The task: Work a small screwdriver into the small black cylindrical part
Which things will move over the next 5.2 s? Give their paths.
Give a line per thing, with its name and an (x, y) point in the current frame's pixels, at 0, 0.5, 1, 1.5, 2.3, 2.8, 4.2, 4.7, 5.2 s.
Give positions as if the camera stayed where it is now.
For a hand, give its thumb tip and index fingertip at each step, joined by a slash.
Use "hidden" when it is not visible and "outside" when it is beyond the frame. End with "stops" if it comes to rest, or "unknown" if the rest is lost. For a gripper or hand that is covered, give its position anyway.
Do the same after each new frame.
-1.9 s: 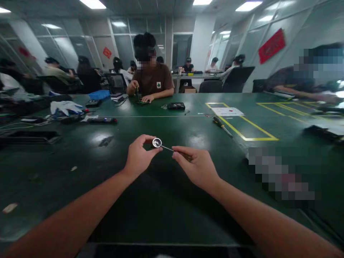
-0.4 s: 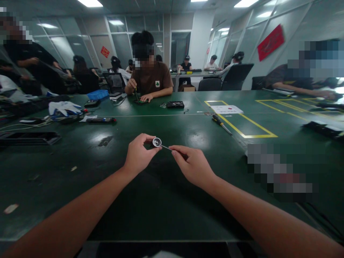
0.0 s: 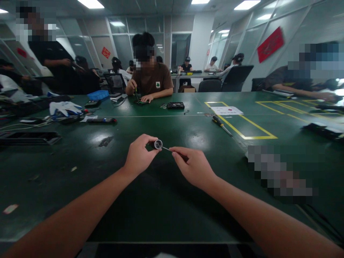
small black cylindrical part with silver rim: (157, 144) (158, 146) (158, 146) (155, 142) (157, 144) (158, 151) (156, 148) stops
small screwdriver with clear handle: (174, 151) (175, 151) (174, 152) (172, 147) (173, 150) (174, 152) (171, 145) stops
left hand: (159, 147)/(157, 141) (159, 148)/(159, 142) (159, 148)/(159, 143) (160, 148)/(157, 138) (159, 148)/(162, 138) (159, 151)/(166, 147) (158, 152)/(162, 143) stops
right hand: (175, 153)/(167, 149) (174, 153)/(167, 150) (173, 154)/(167, 153) (173, 151)/(171, 148) (174, 152)/(168, 149) (174, 152)/(170, 154) (172, 144)/(170, 147) stops

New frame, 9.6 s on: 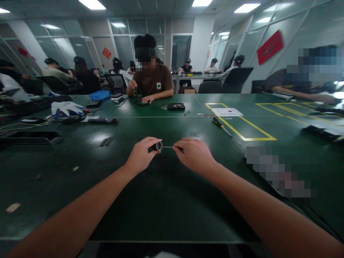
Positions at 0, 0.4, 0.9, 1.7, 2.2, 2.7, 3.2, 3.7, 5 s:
right hand: (176, 147)/(174, 151) (176, 148)/(171, 145) (170, 145)/(169, 142) (173, 149)/(170, 148) (172, 152)/(168, 150) (172, 151)/(168, 149) (172, 151)/(168, 149) (173, 146)/(171, 144) (176, 140)/(177, 141)

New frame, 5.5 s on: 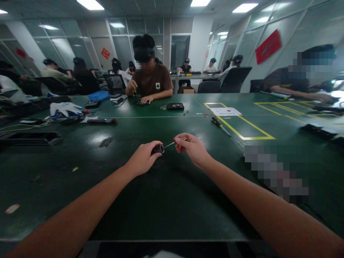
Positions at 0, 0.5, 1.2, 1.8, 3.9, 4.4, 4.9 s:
small black cylindrical part with silver rim: (159, 149) (158, 151) (156, 150) (157, 155) hidden hidden (71, 140)

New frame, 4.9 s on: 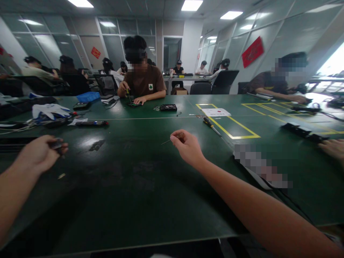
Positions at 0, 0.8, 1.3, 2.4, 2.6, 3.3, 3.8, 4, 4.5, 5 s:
small black cylindrical part with silver rim: (57, 145) (159, 146) (159, 148) (159, 148) (159, 150) (160, 150) (159, 150) (159, 150) (156, 147) (155, 145)
small screwdriver with clear handle: (173, 139) (183, 142) (176, 148) (173, 154) (173, 151) (174, 151) (174, 150) (174, 149) (173, 152) (172, 151)
left hand: (69, 139)/(71, 137) (161, 152)/(163, 140) (161, 153)/(162, 143) (161, 153)/(161, 144) (161, 154)/(161, 145) (162, 156)/(163, 146) (162, 155)/(163, 145) (162, 155)/(163, 145) (158, 152)/(159, 142) (157, 149)/(156, 139)
right hand: (172, 138)/(171, 138) (185, 140)/(182, 140) (177, 149)/(175, 148) (171, 158)/(167, 156) (172, 154)/(170, 152) (174, 151)/(171, 150) (174, 151)/(171, 150) (175, 150)/(172, 149) (173, 153)/(168, 150) (172, 152)/(166, 149)

